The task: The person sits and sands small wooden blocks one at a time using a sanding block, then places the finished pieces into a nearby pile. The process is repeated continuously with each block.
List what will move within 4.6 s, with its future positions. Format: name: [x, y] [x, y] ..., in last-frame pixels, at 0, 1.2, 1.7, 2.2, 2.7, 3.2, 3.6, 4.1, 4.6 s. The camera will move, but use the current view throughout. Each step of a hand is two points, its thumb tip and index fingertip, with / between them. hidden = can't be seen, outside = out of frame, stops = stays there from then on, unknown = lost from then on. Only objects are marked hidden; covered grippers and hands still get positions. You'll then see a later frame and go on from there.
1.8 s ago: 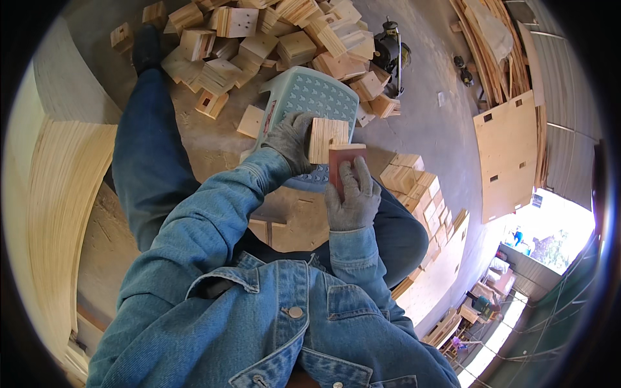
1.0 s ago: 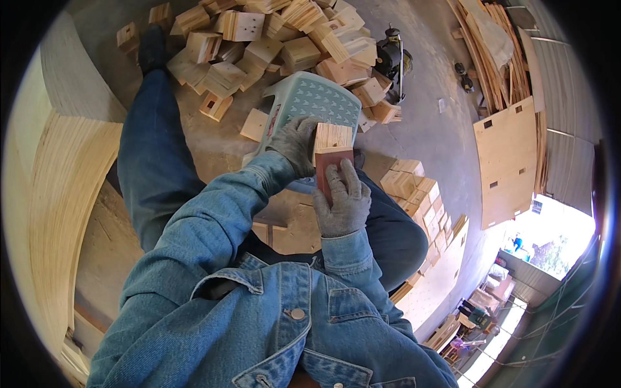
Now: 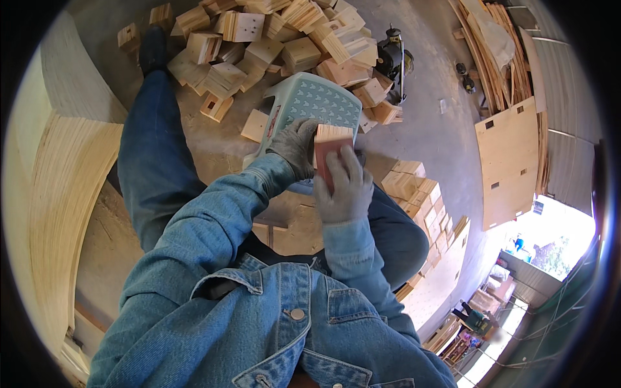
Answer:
red sanding block: [334, 162] [340, 97] [335, 172] [333, 108] [326, 157] [332, 139] [331, 150] [337, 138] [342, 120]
pale plywood block: [334, 139] [323, 147] [335, 141] [331, 140] [328, 139] [333, 140] [332, 139] [324, 147] [316, 155]
left hand: [325, 165]/[321, 124] [321, 158]/[321, 122] [322, 160]/[322, 124] [316, 150]/[316, 121] [320, 153]/[316, 127] [315, 156]/[316, 123] [321, 154]/[318, 123] [316, 161]/[319, 127] [314, 157]/[317, 124]
right hand: [321, 181]/[330, 156] [325, 114]/[338, 94] [320, 193]/[331, 168] [317, 131]/[331, 105] [312, 182]/[323, 154] [318, 169]/[329, 143] [318, 177]/[331, 151] [324, 166]/[336, 141] [327, 144]/[340, 120]

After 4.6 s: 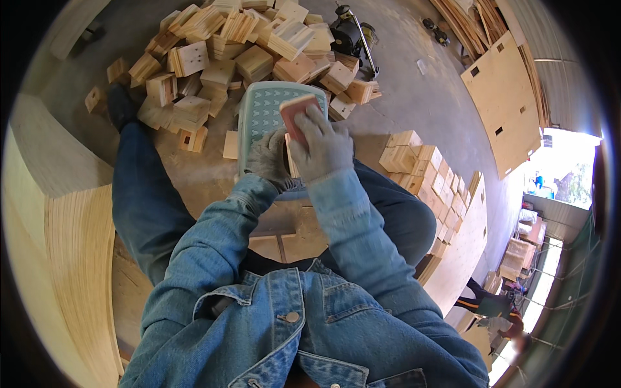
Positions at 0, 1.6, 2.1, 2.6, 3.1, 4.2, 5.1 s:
red sanding block: [302, 118] [308, 174] [306, 144] [299, 124] [299, 149] [310, 169] [306, 169]
pale plywood block: [293, 158] [307, 146] [299, 142] [292, 138] [286, 134] [298, 144] [295, 142]
left hand: [293, 161]/[284, 129] [298, 166]/[291, 134] [298, 165]/[289, 132] [290, 163]/[281, 132] [276, 141]/[286, 131] [289, 162]/[282, 132] [289, 155]/[278, 128]
right hand: [295, 147]/[299, 119] [298, 203]/[305, 174] [296, 172]/[306, 142] [290, 154]/[301, 125] [292, 186]/[298, 158] [297, 196]/[305, 167] [297, 197]/[302, 168]

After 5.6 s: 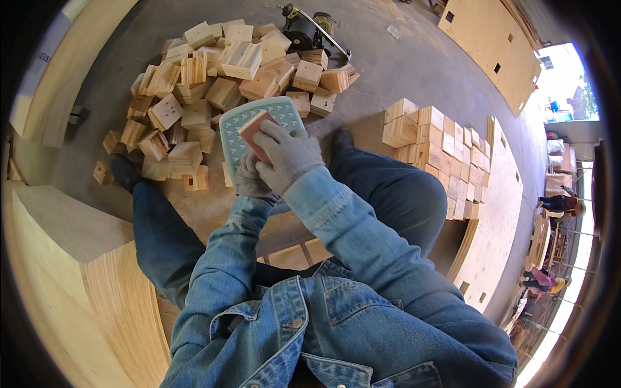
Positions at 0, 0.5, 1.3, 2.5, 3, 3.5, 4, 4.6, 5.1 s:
red sanding block: [262, 136] [311, 195] [315, 178] [273, 209] [328, 114] [272, 135] [253, 153] [265, 156] [272, 158]
pale plywood block: [284, 156] [285, 160] [210, 152] [198, 165] [194, 166] [191, 169] [188, 172] [236, 202] [263, 231]
left hand: [280, 170]/[263, 148] [283, 170]/[263, 147] [216, 156]/[211, 151] [192, 166]/[198, 167] [188, 168]/[193, 167] [186, 172]/[189, 169] [182, 171]/[187, 165] [224, 203]/[221, 178] [244, 235]/[237, 184]
right hand: [264, 168]/[262, 140] [311, 223]/[312, 195] [311, 191]/[324, 166] [284, 232]/[272, 205] [317, 133]/[323, 113] [281, 156]/[278, 133] [264, 176]/[261, 147] [262, 192]/[269, 156] [288, 195]/[266, 194]

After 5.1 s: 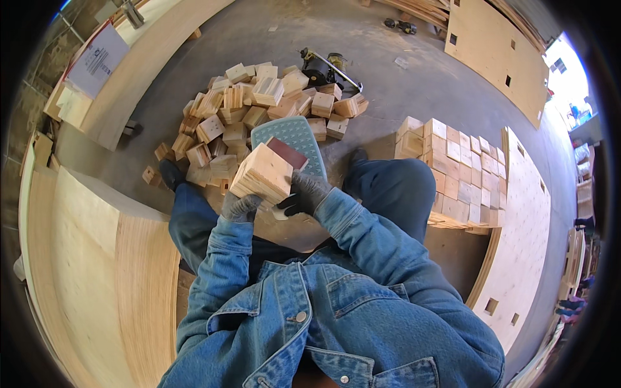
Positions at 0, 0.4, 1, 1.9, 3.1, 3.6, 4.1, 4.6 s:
pale plywood block: [262, 177] [275, 176] [436, 110] [394, 185] [402, 162] [402, 162] hidden hidden
light teal plastic stool: [289, 157] [289, 157] [289, 157] [276, 166] [271, 169] [288, 159] stops
left hand: [253, 196]/[255, 169] [262, 198]/[265, 160] [234, 190]/[229, 186] [248, 221]/[248, 219] [244, 223]/[242, 215] [274, 216]/[265, 209] [258, 201]/[243, 199] [259, 202]/[244, 186]
right hand: [289, 172]/[277, 180] [295, 172]/[270, 170] [446, 122]/[433, 118] [391, 195]/[386, 200] [372, 188]/[369, 192] [391, 206]/[391, 209] [412, 106]/[410, 102] [326, 118]/[326, 105]

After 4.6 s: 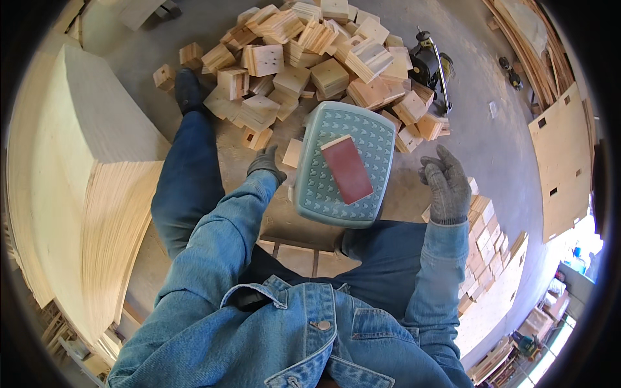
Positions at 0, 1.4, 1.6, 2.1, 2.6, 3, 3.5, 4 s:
red sanding block: [346, 170] [346, 170] [346, 170] [342, 161] [374, 157] [386, 167] [382, 162] [375, 166]
striped plywood block: [293, 153] [258, 140] [261, 144] [286, 158] [309, 168] [343, 175] [344, 161] [346, 158]
left hand: [282, 175]/[272, 146] [247, 151]/[239, 152] [247, 157]/[251, 157] [266, 165]/[277, 172] [298, 191]/[295, 165] [331, 198]/[325, 165] [336, 179]/[327, 157] [339, 178]/[320, 149]
right hand: [430, 169]/[438, 149] [407, 173]/[425, 150] [384, 176]/[410, 143] [339, 189]/[363, 145] [357, 169]/[383, 146] [379, 176]/[391, 159] [378, 171]/[387, 155] [371, 176]/[378, 156]

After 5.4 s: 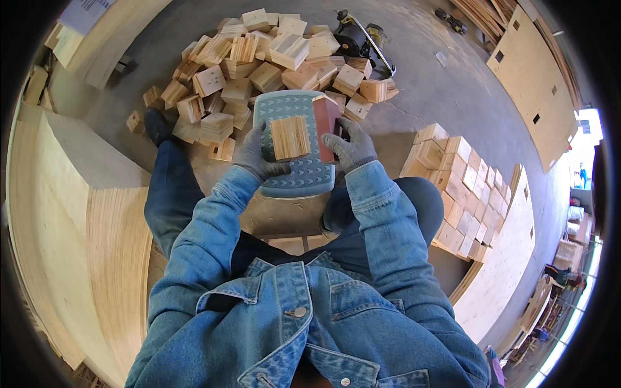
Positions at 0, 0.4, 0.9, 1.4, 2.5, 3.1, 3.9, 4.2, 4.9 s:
red sanding block: [326, 128] [304, 147] [296, 138] [300, 155] [299, 166] [312, 144] [311, 109] [311, 167] [293, 125]
striped plywood block: [290, 138] [293, 138] [296, 153] [298, 146] [302, 142] [302, 148] [304, 146] [304, 142] [299, 147]
left hand: [290, 167]/[267, 122] [301, 164]/[283, 124] [304, 170]/[285, 133] [306, 165]/[288, 131] [304, 163]/[288, 131] [307, 167]/[287, 129] [302, 163]/[287, 129] [306, 162]/[288, 130] [302, 159]/[288, 129]
right hand: [322, 139]/[337, 121] [305, 175]/[309, 141] [300, 165]/[299, 135] [302, 182]/[300, 151] [304, 192]/[299, 163] [312, 170]/[314, 140] [308, 134]/[312, 106] [311, 195]/[310, 165] [293, 151]/[293, 122]

